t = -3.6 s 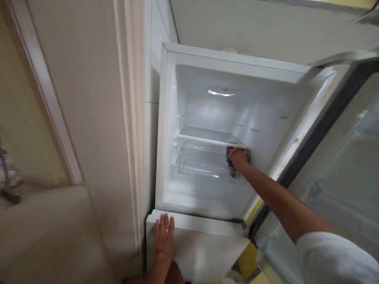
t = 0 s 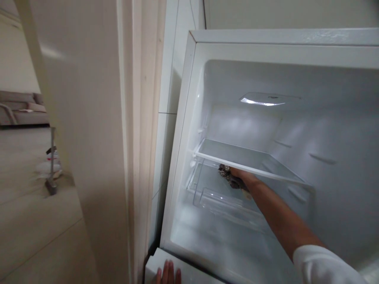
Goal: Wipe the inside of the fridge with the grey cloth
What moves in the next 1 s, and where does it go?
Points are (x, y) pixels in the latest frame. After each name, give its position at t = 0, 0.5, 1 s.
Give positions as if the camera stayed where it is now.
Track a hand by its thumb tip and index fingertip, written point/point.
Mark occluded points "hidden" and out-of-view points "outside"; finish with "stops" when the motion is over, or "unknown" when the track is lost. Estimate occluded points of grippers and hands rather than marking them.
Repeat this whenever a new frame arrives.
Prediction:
grey patterned cloth: hidden (252, 186) (240, 188)

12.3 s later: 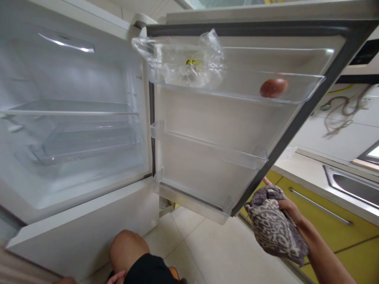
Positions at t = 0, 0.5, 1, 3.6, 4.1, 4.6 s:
grey patterned cloth: (274, 225) (285, 257) outside hidden hidden hidden
white upper fridge door: (228, 122) (223, 129) (222, 141) (40, 76) (74, 90) (48, 82)
right hand: (274, 205)/(259, 182) (286, 235)/(263, 202) (291, 274)/(266, 231) unknown

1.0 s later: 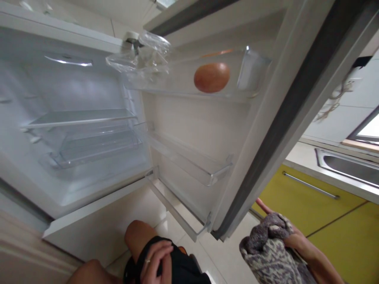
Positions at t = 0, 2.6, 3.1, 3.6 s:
white upper fridge door: (213, 134) (60, 96) (81, 102) (60, 98)
left hand: (165, 251)/(171, 251) (30, 216)/outside (72, 179)/(36, 177) (76, 177)/(33, 179)

